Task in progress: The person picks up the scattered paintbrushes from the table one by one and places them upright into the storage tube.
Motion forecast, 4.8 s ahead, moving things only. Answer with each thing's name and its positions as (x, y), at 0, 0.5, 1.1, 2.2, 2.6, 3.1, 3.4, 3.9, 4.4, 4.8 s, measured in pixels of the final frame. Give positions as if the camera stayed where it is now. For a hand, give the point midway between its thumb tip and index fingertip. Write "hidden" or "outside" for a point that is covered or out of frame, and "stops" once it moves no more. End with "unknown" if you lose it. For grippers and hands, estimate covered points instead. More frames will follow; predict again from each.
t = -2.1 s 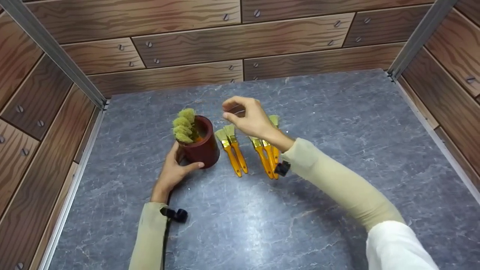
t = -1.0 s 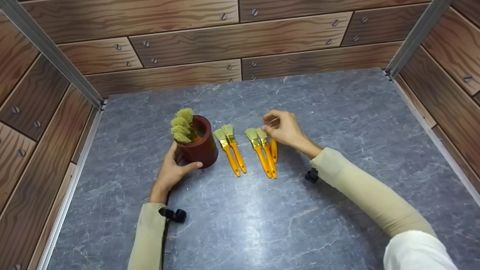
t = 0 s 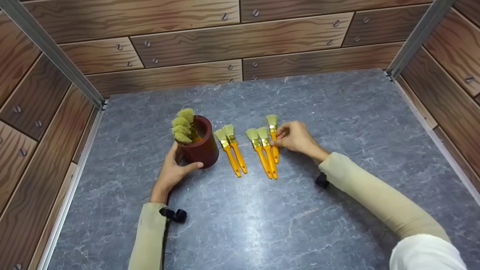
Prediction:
orange-handled paintbrush: (274, 139) (275, 138) (276, 138) (264, 118) (250, 110) (224, 106) (211, 103) (198, 104) hidden hidden
right hand: (280, 144) (281, 143) (283, 144) (270, 127) (256, 119) (231, 116) (218, 114) (207, 113) (206, 112) (209, 114)

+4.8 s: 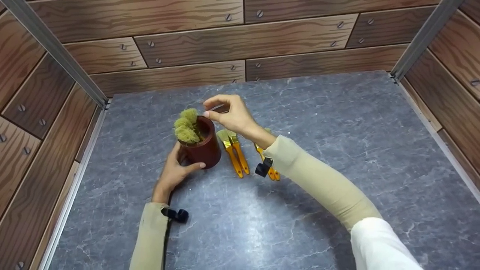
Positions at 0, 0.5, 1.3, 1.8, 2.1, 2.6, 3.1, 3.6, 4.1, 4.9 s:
orange-handled paintbrush: (271, 154) (271, 154) (271, 154) (271, 154) (271, 154) (271, 154) (271, 154) (271, 153) (271, 149) (255, 127)
right hand: (212, 115) (227, 122) (254, 134) (268, 146) (273, 153) (276, 159) (277, 160) (278, 160) (278, 156) (261, 136)

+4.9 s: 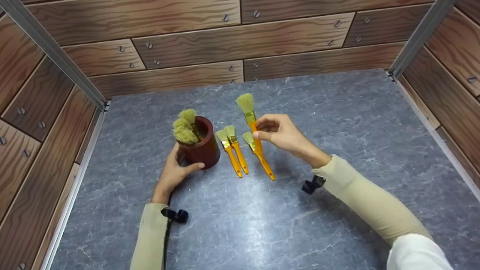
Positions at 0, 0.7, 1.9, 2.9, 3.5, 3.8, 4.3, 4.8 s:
orange-handled paintbrush: (253, 127) (223, 117) (197, 109) hidden hidden hidden hidden hidden
right hand: (259, 136) (231, 126) (205, 119) (212, 124) (231, 135) (241, 142) (254, 150) (265, 160)

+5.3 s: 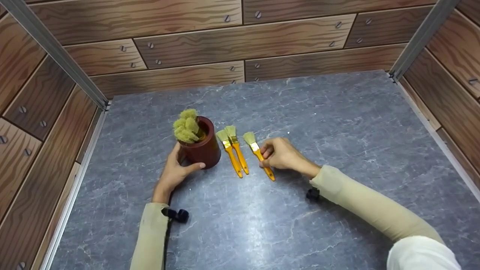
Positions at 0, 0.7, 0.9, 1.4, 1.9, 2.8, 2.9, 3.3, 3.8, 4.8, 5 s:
orange-handled paintbrush: (259, 155) (259, 155) (260, 155) (259, 154) (256, 146) (235, 129) (232, 128) (219, 123) (203, 111) hidden hidden
right hand: (267, 164) (268, 164) (268, 164) (268, 163) (264, 157) (241, 138) (238, 137) (225, 132) (211, 123) (206, 126) (210, 127)

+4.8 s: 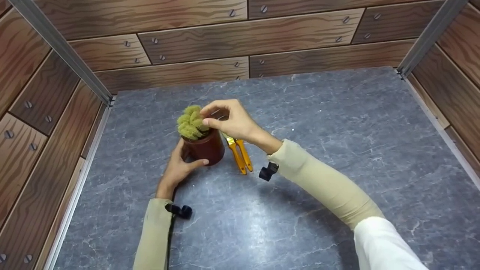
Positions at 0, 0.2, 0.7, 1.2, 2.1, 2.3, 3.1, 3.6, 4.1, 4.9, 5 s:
orange-handled paintbrush: (241, 146) (241, 146) (241, 146) (241, 146) (241, 146) (242, 146) (243, 145) (239, 135) (228, 127) (207, 117) (204, 115)
right hand: (210, 123) (215, 123) (229, 129) (239, 138) (248, 152) (249, 152) (250, 151) (247, 143) (236, 135) (215, 126) (212, 124)

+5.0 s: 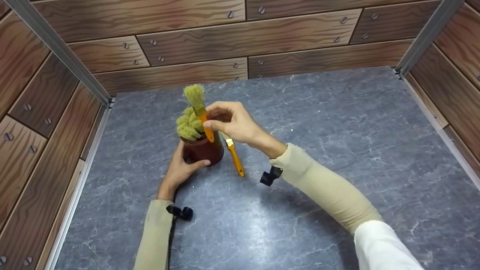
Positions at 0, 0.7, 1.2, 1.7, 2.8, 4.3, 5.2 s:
orange-handled paintbrush: (233, 151) (233, 151) (233, 151) (233, 151) (233, 151) (234, 150) (236, 136)
right hand: (211, 125) (204, 119) (211, 120) (223, 123) (238, 149) (242, 157) (244, 144)

